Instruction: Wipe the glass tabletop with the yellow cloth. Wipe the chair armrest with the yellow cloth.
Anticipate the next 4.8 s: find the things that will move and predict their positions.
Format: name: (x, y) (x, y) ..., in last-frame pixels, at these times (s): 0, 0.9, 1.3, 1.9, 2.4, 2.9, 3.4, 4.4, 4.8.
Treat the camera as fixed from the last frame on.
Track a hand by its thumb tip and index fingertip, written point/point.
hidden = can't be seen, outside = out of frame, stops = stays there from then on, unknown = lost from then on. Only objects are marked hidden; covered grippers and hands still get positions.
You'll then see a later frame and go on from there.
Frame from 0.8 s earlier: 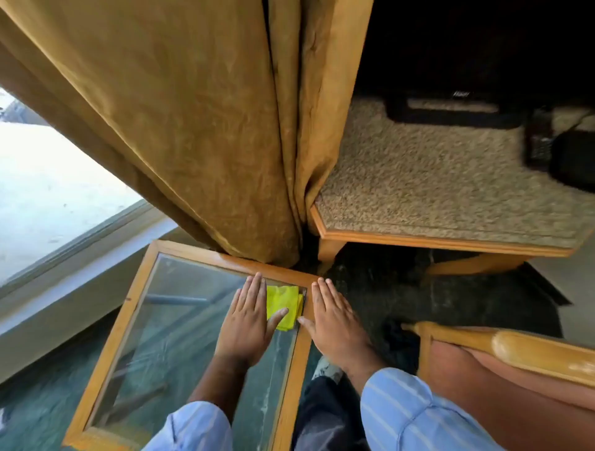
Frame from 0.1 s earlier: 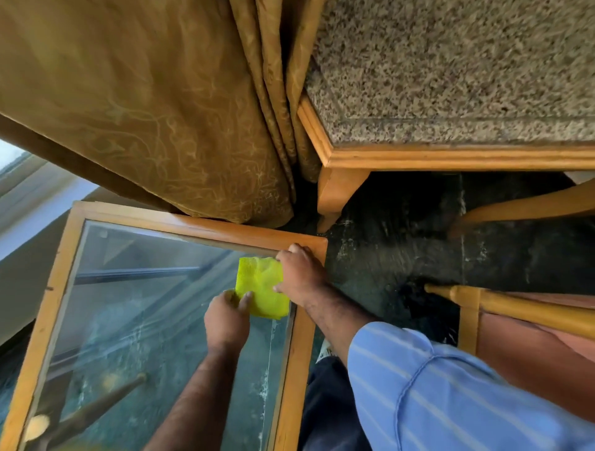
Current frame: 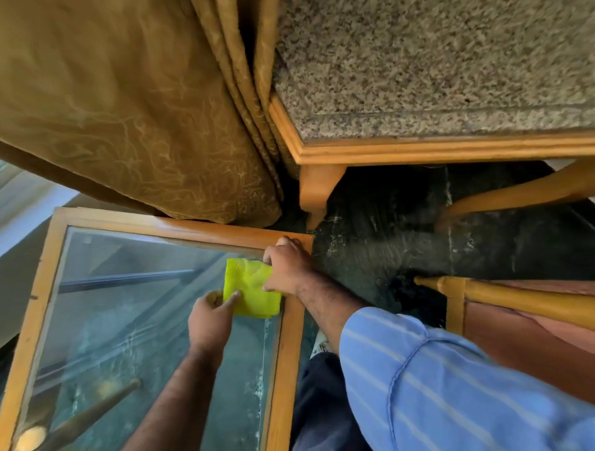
folded yellow cloth: (252, 287) outside outside outside outside outside outside outside outside
left hand: (237, 293)/(234, 309) outside outside outside outside outside outside outside outside
right hand: (264, 287)/(268, 264) outside outside outside outside outside outside outside outside

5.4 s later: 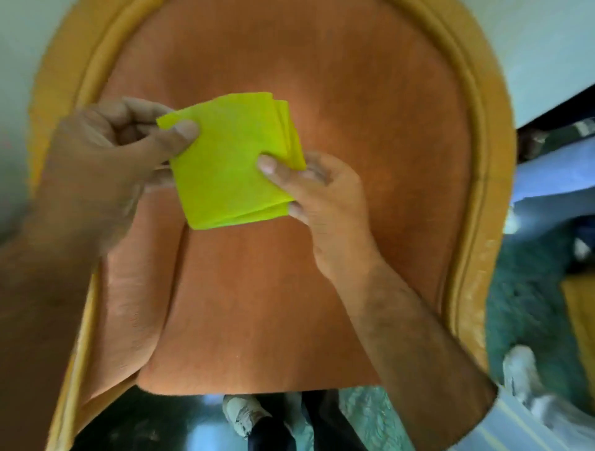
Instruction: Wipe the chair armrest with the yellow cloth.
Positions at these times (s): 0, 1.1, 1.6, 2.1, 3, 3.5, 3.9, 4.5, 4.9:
folded yellow cloth: (233, 160) (495, 255) (493, 222) (473, 362) (475, 294) (472, 280) (490, 237) (467, 222) (260, 242)
left hand: (189, 127)/(183, 124) (515, 181)/(520, 135) (504, 179)/(523, 134) (505, 178)/(526, 131) (507, 177)/(526, 130) (508, 177)/(523, 131) (512, 175)/(506, 143) (431, 214)/(426, 209) (212, 254)/(207, 245)
right hand: (262, 169)/(272, 162) (483, 247)/(527, 234) (467, 223)/(509, 198) (443, 359)/(483, 331) (450, 300)/(490, 271) (449, 277)/(491, 251) (511, 238)/(540, 215) (492, 235)/(480, 213) (272, 247)/(284, 224)

